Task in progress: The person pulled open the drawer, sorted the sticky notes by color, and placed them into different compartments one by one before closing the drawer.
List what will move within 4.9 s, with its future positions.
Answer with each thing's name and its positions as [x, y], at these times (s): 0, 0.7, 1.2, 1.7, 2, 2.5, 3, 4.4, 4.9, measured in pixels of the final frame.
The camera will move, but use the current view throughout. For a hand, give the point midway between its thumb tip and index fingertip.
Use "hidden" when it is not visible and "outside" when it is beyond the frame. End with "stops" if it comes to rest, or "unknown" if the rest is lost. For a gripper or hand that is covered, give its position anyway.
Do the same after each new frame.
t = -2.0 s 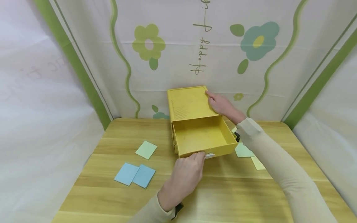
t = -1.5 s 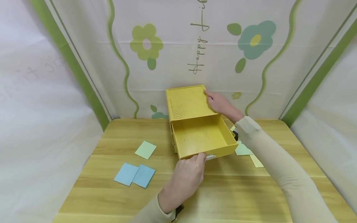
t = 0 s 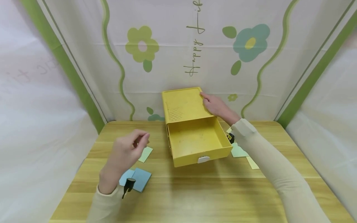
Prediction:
blue sticky note pad: [141, 180] [141, 180] [141, 180] [141, 180] [141, 180] [141, 180] [139, 181] [148, 167] [149, 160]
left hand: [148, 139] [135, 144] [140, 154] [146, 167] [149, 173] [149, 178] [141, 177] [149, 160] [147, 153]

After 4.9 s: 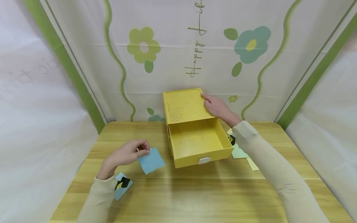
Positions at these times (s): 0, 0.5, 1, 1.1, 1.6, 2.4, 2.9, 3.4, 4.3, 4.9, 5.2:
blue sticky note pad: [151, 160] [152, 145] [165, 135] [170, 134] [189, 133] [214, 140] [216, 142] [215, 143] [211, 145] stops
left hand: [148, 153] [145, 140] [156, 132] [161, 131] [184, 130] [213, 137] [214, 138] [211, 136] [212, 135] [195, 129] [179, 121]

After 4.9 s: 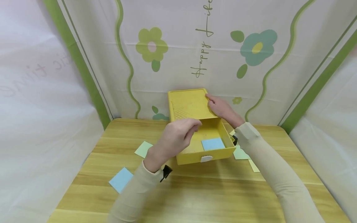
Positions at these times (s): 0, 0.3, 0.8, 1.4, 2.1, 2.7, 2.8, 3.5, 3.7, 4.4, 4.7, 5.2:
blue sticky note pad: [121, 180] [121, 180] [121, 180] [121, 180] [121, 180] [121, 180] [121, 180] [131, 183] [131, 183] [135, 183] [140, 181] [147, 173]
left hand: [200, 127] [184, 119] [166, 124] [146, 140] [131, 163] [127, 169] [127, 171] [128, 172] [127, 172] [124, 171] [125, 168] [128, 162]

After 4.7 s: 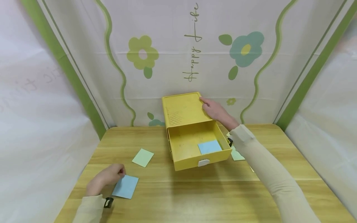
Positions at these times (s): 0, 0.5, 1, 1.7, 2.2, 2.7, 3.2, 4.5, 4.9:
blue sticky note pad: [126, 186] [129, 178] [136, 162] [145, 142] [155, 131] [173, 134] [182, 138] [189, 150] [189, 150]
left hand: [122, 177] [124, 170] [126, 157] [133, 140] [141, 132] [159, 133] [170, 137] [181, 147] [179, 147]

